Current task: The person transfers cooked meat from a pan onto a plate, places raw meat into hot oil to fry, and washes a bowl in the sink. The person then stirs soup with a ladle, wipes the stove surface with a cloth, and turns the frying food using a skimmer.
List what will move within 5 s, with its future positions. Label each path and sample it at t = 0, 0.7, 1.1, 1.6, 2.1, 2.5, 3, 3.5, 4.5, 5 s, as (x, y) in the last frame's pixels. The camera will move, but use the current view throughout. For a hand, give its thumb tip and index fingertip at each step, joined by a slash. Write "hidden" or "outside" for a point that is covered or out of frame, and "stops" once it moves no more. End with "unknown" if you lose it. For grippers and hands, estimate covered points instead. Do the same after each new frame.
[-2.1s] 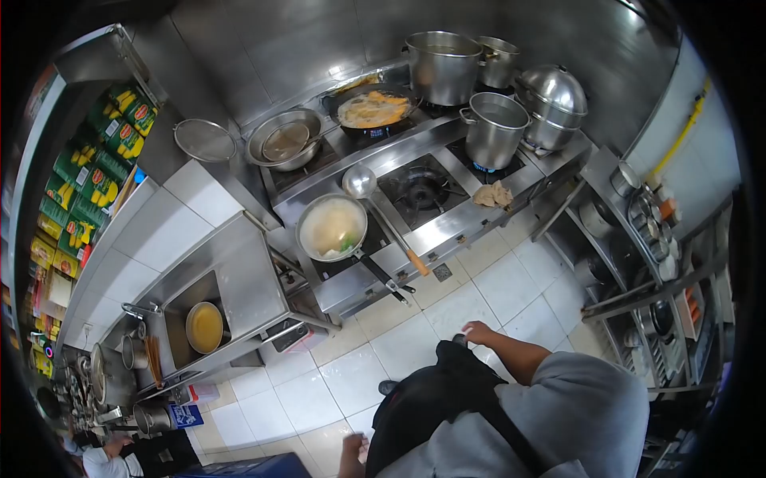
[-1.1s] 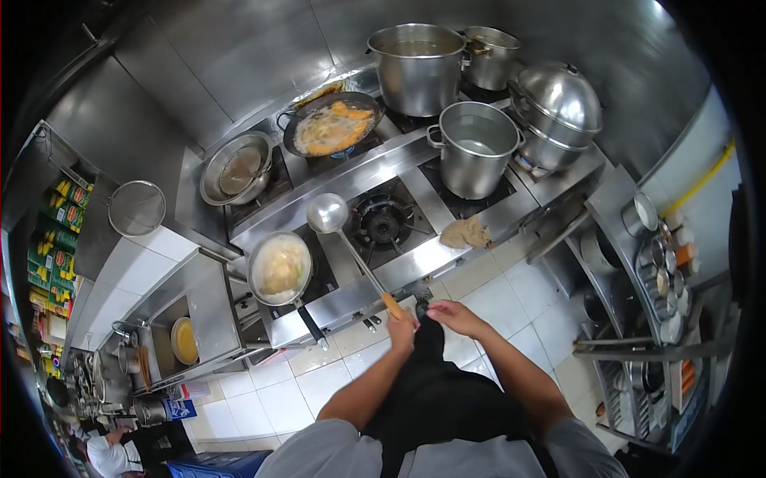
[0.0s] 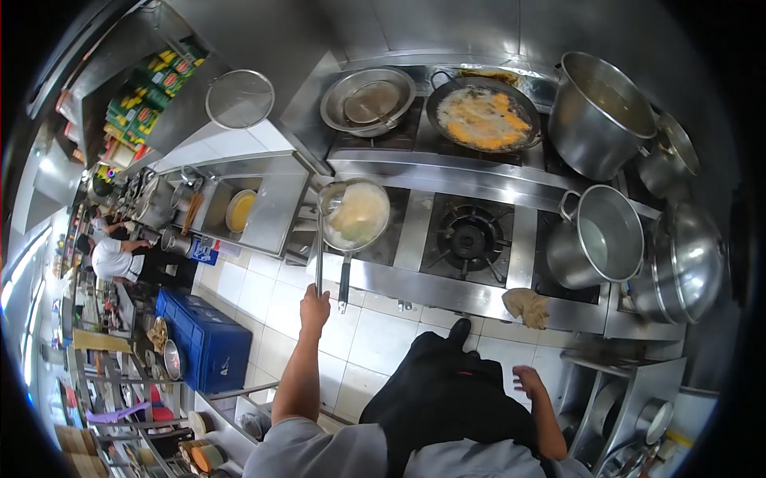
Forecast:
steel ladle with wooden handle: (320, 245) (329, 271) (298, 242) (312, 246) (309, 244) (311, 256) (304, 259) (301, 259) (303, 237) (316, 216)
green leafy vegetable: (354, 229) (355, 230) (356, 236) (356, 236) (356, 236) hidden hidden hidden (354, 240) (334, 259)
left hand: (327, 290)/(317, 285) (311, 286)/(320, 293) (284, 282)/(278, 267) (304, 272)/(303, 275) (292, 292)/(291, 279) (277, 291)/(283, 274) (271, 294)/(281, 280) (265, 288)/(275, 279) (267, 247)/(274, 249) (249, 233)/(244, 236)
right hand: (514, 367)/(512, 368) (509, 389)/(508, 388) (456, 384)/(455, 383) (453, 388)/(453, 386) (464, 382)/(463, 382) (471, 359)/(474, 357) (392, 393)/(391, 392) (359, 402)/(360, 401) (286, 401)/(285, 400) (277, 393)/(280, 392)

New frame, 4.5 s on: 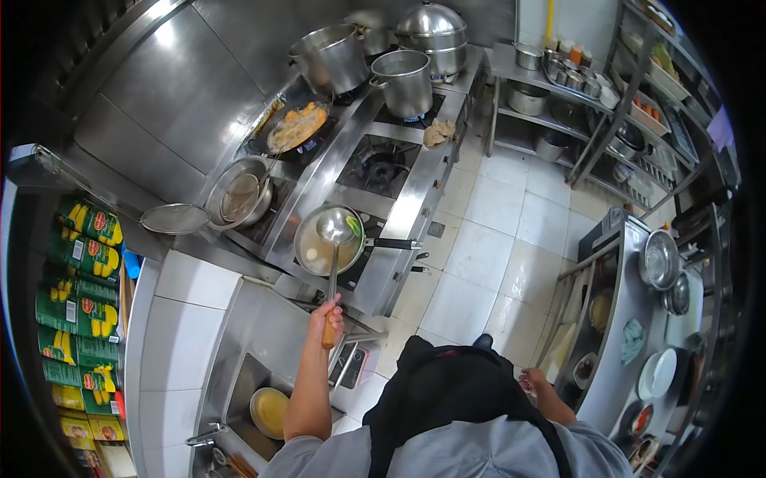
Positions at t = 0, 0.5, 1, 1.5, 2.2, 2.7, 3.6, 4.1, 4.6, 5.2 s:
steel ladle with wooden handle: (333, 272) (332, 235) (585, 302) (665, 361) (466, 255) (320, 278) (339, 282) (347, 269) (352, 268) (343, 274)
green leafy vegetable: (353, 225) (368, 194) (603, 292) (652, 372) (652, 372) hidden hidden hidden hidden hidden
left hand: (331, 297)/(336, 294) (309, 283)/(309, 294) (544, 308)/(551, 312) (648, 363)/(651, 358) (459, 300)/(454, 296) (334, 295)/(320, 290) (352, 305)/(354, 306) (367, 291)/(361, 292) (364, 293)/(368, 290) (356, 296)/(360, 295)
right hand: (522, 367)/(521, 370) (512, 378)/(510, 378) (508, 407)/(506, 406) (525, 409)/(523, 409) (556, 368)/(553, 370) (545, 299)/(544, 298) (514, 271)/(513, 273) (512, 226)/(512, 229) (520, 241)/(519, 243) (505, 229)/(504, 233)

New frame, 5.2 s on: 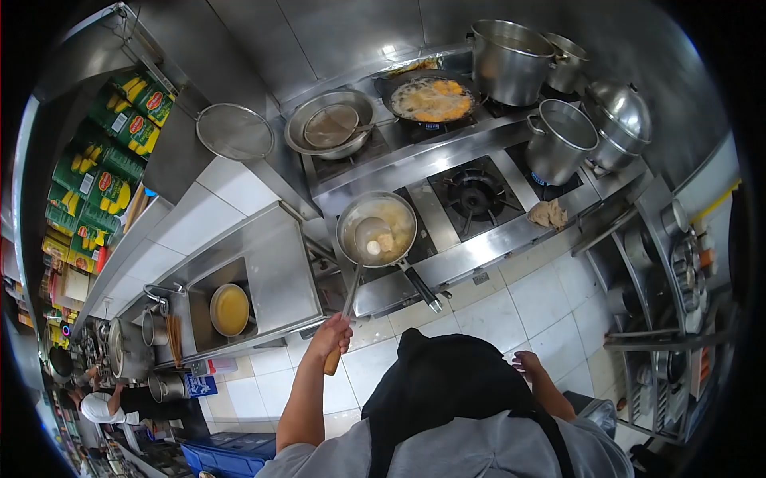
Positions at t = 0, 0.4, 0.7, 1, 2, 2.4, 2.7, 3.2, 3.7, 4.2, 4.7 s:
steel ladle with wooden handle: (353, 287) (351, 290) (354, 280) (358, 275) (361, 285) (354, 284) (357, 289) (357, 290) (350, 262) (365, 279) (342, 272)
left hand: (347, 316)/(352, 315) (346, 324)/(348, 321) (346, 318)/(349, 313) (349, 310)/(351, 303) (360, 320)/(359, 311) (356, 321)/(353, 312) (353, 321)/(353, 324) (345, 324)/(348, 323) (354, 291)/(351, 285) (357, 304)/(364, 302) (347, 309)/(342, 299)

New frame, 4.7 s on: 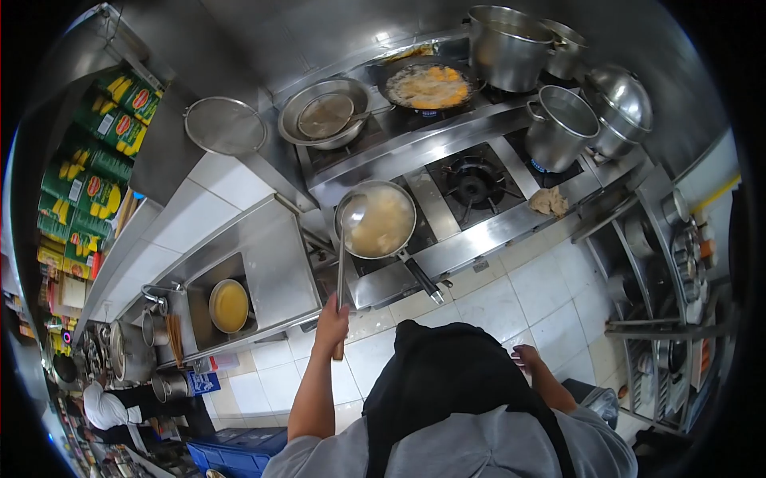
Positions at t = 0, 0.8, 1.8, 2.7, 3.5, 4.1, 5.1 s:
steel ladle with wooden handle: (341, 265) (374, 274) (341, 264) (462, 230) (607, 231) (627, 254) (624, 259)
beige wiping cloth: (549, 202) (549, 202) (549, 202) (549, 202) (553, 201) (506, 157) (489, 132)
left hand: (347, 303)/(342, 293) (365, 299)/(373, 297) (344, 312)/(335, 299) (476, 266)/(477, 281) (543, 191)/(547, 192) (525, 158)/(520, 149) (498, 132)/(501, 125)
right hand: (515, 345)/(513, 345) (517, 353)/(514, 353) (517, 347)/(514, 348) (550, 326)/(544, 327) (630, 300)/(635, 296) (639, 300)/(641, 297) (639, 296)/(637, 299)

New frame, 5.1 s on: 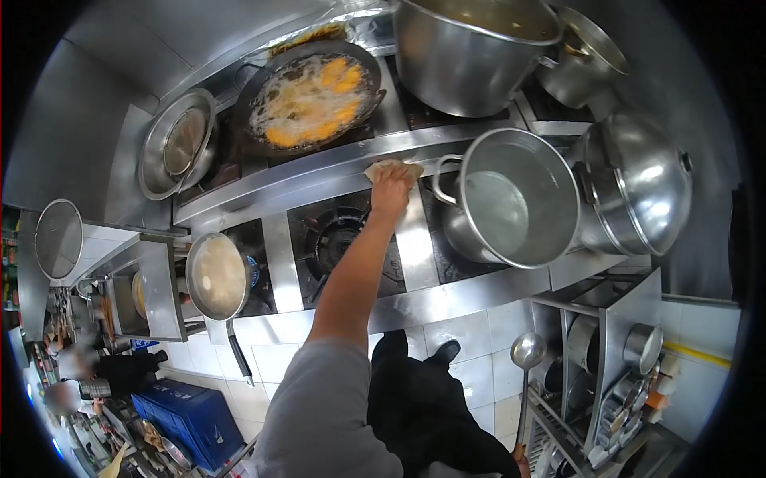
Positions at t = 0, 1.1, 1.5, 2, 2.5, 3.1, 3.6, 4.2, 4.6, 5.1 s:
steel ladle with wooden handle: (524, 397) (516, 381) (507, 392) (516, 385) (515, 405) (499, 387) (497, 392) (497, 399) (487, 400) (484, 394)
beige wiping cloth: (394, 172) (283, 277) (290, 295) (349, 311) (364, 160) (241, 175) (363, 177) (415, 163) (379, 139) (445, 160)
left hand: (401, 181)/(411, 169) (288, 280)/(288, 269) (293, 304)/(293, 294) (358, 316)/(353, 307) (377, 175)/(377, 156) (261, 187)/(257, 173) (350, 177)/(349, 168) (404, 155)/(405, 153) (393, 158)/(398, 145) (440, 174)/(453, 165)
right hand: (507, 452)/(506, 452) (505, 440)/(512, 435) (502, 443)/(509, 439) (512, 440)/(518, 436) (504, 452)/(509, 450) (487, 444)/(491, 443) (489, 435)/(490, 432) (487, 441)/(488, 438) (481, 447)/(481, 443) (478, 440)/(479, 437)

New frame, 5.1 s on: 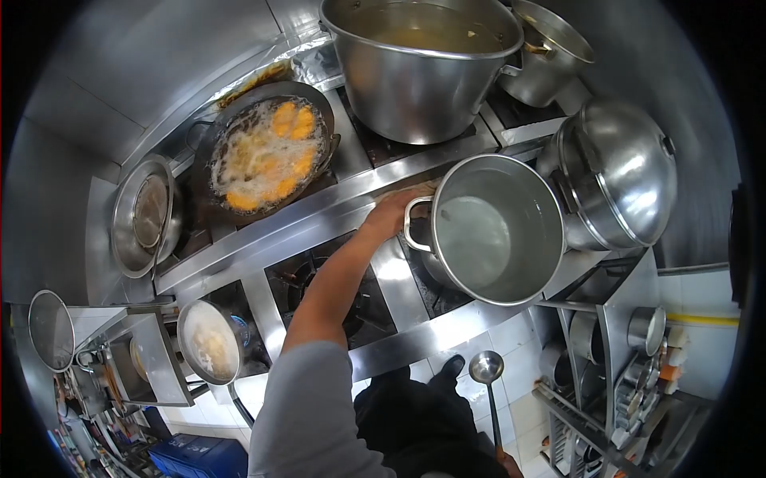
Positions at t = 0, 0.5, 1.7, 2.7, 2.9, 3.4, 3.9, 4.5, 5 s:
steel ladle with wooden handle: (493, 409) (497, 402) (482, 380) (432, 433) (420, 449) (407, 457) (417, 407) (349, 327) (283, 331)
beige wiping cloth: (413, 194) (375, 215) (297, 380) (176, 380) (162, 326) (216, 405) (175, 422) (308, 377) (301, 386)
left hand: (410, 210)/(422, 199) (392, 217)/(399, 205) (317, 396)/(311, 380) (172, 380)/(167, 370) (161, 329)/(156, 317) (217, 411)/(217, 404) (172, 424)/(173, 414) (305, 386)/(303, 371) (306, 418)/(305, 407)
right hand: (495, 453)/(496, 450) (492, 454)/(497, 451) (502, 442)/(505, 438) outside outside outside (412, 476)/(417, 474) (410, 399)/(411, 391) (342, 389)/(341, 381)

